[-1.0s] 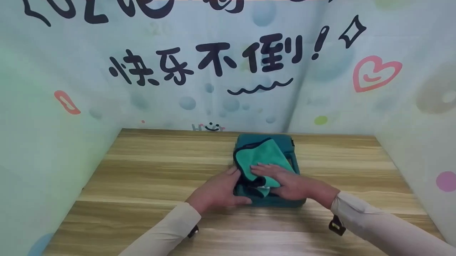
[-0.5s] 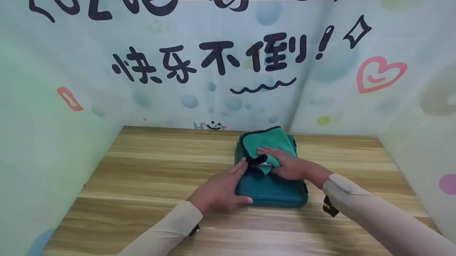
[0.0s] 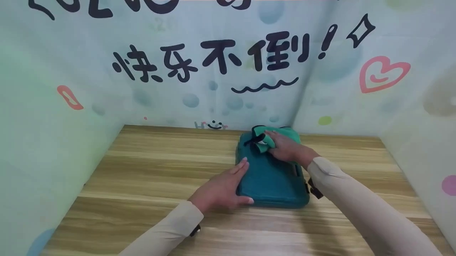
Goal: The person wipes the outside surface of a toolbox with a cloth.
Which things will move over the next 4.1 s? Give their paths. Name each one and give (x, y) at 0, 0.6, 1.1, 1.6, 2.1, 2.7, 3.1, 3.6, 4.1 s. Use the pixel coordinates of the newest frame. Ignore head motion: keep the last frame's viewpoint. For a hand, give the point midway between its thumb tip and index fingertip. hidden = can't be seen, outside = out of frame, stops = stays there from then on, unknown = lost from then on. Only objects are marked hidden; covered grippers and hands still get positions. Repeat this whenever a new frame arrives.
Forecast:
green cloth with black trim: (275, 139) (251, 140) (275, 138) (282, 142) (266, 154) (263, 174) (267, 169) (287, 147) hidden
left hand: (250, 176) (250, 176) (249, 175) (249, 175) (248, 177) (244, 183) (251, 179) (251, 176) unknown
right hand: (264, 134) (240, 137) (264, 132) (271, 140) (256, 162) (256, 185) (265, 179) (285, 150) unknown

